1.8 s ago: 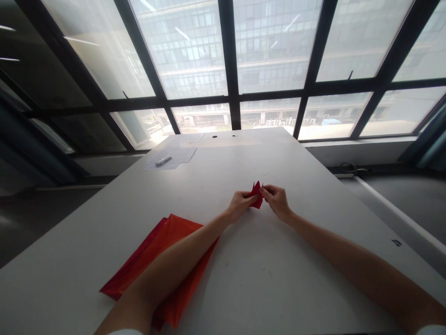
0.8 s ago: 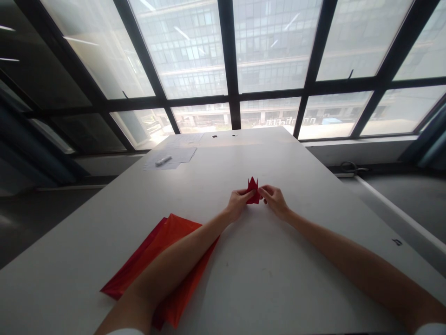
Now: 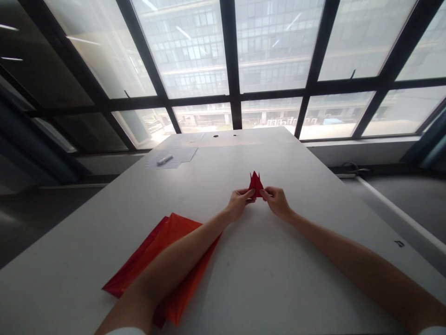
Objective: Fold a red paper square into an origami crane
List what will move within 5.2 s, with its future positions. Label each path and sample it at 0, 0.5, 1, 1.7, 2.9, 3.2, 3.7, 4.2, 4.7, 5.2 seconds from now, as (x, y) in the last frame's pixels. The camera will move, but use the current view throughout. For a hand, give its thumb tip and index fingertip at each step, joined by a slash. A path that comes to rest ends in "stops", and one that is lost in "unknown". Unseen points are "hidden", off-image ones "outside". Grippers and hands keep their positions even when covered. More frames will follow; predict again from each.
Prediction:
left hand: (255, 189)/(258, 190) (258, 191)/(259, 191) (250, 185)/(249, 178) (252, 191)/(253, 186) (252, 189)/(253, 188) (252, 189)/(253, 188) (254, 188)/(254, 185) (255, 189)/(256, 187) (252, 188)/(253, 189) (258, 191)/(249, 177)
right hand: (260, 189)/(261, 198) (259, 191)/(260, 197) (260, 192)/(258, 192) (258, 195)/(257, 196) (259, 193)/(259, 191) stops

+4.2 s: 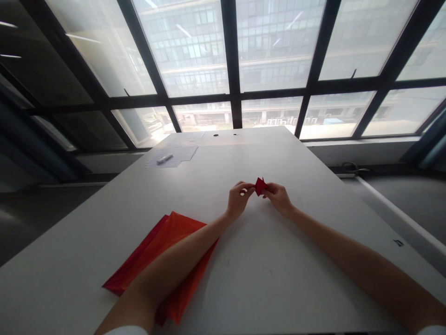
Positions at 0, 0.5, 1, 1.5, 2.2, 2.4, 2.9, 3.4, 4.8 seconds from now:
left hand: (255, 188)/(256, 186) (252, 187)/(254, 189) (258, 191)/(250, 176) (257, 192)/(252, 180) (258, 193)/(253, 179) (256, 189)/(251, 179) (255, 189)/(249, 178) (257, 191)/(248, 182) (259, 192)/(258, 190)

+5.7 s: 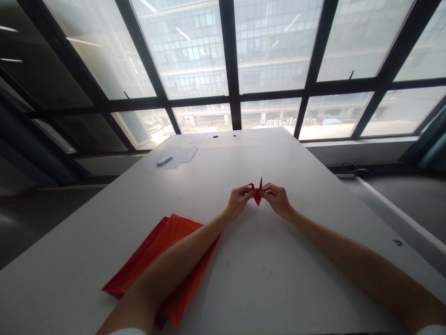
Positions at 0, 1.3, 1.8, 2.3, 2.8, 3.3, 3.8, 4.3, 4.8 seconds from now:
left hand: (256, 191)/(257, 191) (258, 192)/(258, 193) (254, 189)/(254, 191) (256, 190)/(254, 182) (254, 188)/(254, 185) (254, 189)/(254, 185) (253, 188)/(255, 186) (258, 194)/(258, 184) (258, 193)/(253, 180)
right hand: (259, 192)/(260, 193) (259, 192)/(258, 194) (259, 191)/(259, 191) (261, 188)/(260, 187) (263, 186)/(262, 183) (259, 192)/(259, 185) (259, 193)/(258, 186) (260, 192)/(261, 188) (257, 194)/(259, 181)

